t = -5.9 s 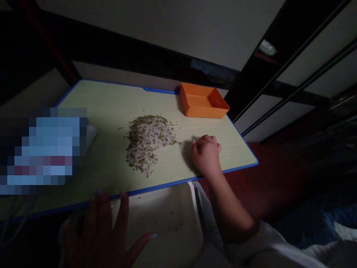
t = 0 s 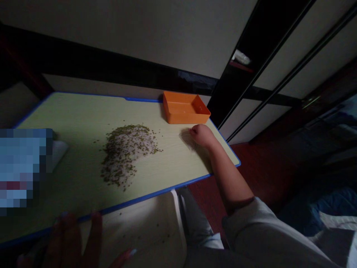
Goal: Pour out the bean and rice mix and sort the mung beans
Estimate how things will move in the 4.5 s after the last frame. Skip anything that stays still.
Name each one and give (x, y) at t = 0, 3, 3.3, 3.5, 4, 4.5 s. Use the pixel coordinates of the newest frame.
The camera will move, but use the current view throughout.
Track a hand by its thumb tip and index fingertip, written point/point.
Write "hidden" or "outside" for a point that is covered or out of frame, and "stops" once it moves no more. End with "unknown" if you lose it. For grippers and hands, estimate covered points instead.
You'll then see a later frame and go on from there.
clear plastic protractor: (190, 140) (184, 142) (173, 142) (160, 154) hidden hidden
right hand: (189, 130)/(191, 136) (186, 133)/(194, 139) (179, 134)/(185, 141) (163, 148)/(167, 151) (114, 167)/(117, 165) (118, 168)/(119, 168)

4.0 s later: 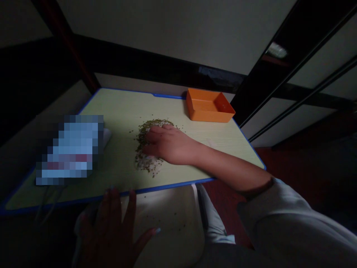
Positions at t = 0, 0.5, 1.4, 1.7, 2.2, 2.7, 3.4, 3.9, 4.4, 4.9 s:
clear plastic protractor: hidden hidden (168, 161) (179, 151) (189, 149) (189, 153) (187, 153) (187, 155) stops
right hand: (147, 154)/(148, 153) (150, 156)/(149, 156) (175, 157)/(174, 157) (186, 145)/(186, 147) (193, 143)/(198, 148) (192, 147)/(199, 152) (190, 147)/(196, 152) (189, 149)/(196, 153) stops

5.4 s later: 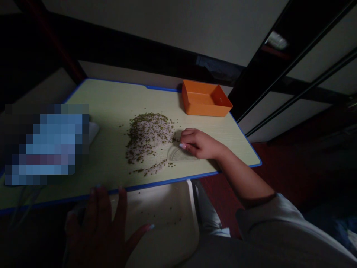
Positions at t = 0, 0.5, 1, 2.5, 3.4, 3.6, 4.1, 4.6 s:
clear plastic protractor: (180, 153) (179, 157) (177, 159) (177, 169) (177, 168) (176, 154) stops
right hand: (181, 147)/(191, 151) (179, 150)/(188, 154) (178, 152)/(187, 155) (174, 161)/(183, 164) (173, 159)/(187, 161) (177, 146)/(188, 151) (180, 142)/(188, 147) (178, 145)/(188, 150)

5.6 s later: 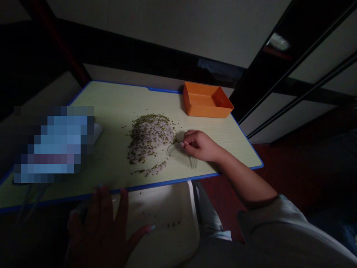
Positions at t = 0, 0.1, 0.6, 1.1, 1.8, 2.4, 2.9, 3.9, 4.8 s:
right hand: (182, 146)/(192, 152) (182, 146)/(192, 152) (184, 144)/(193, 149) (185, 141)/(194, 148) (180, 144)/(185, 150) (178, 147)/(185, 152) (178, 151)/(188, 155) (178, 153)/(189, 156) (181, 149)/(191, 153)

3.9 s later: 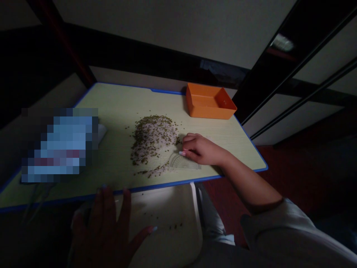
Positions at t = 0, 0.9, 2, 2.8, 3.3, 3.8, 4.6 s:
clear plastic protractor: (183, 162) (184, 157) (184, 164) (182, 164) (181, 165) (180, 166) (168, 193)
right hand: (181, 154)/(192, 157) (183, 150)/(193, 154) (181, 157)/(194, 159) (179, 157)/(191, 160) (177, 158)/(192, 161) (177, 159)/(191, 161) (169, 209)/(177, 211)

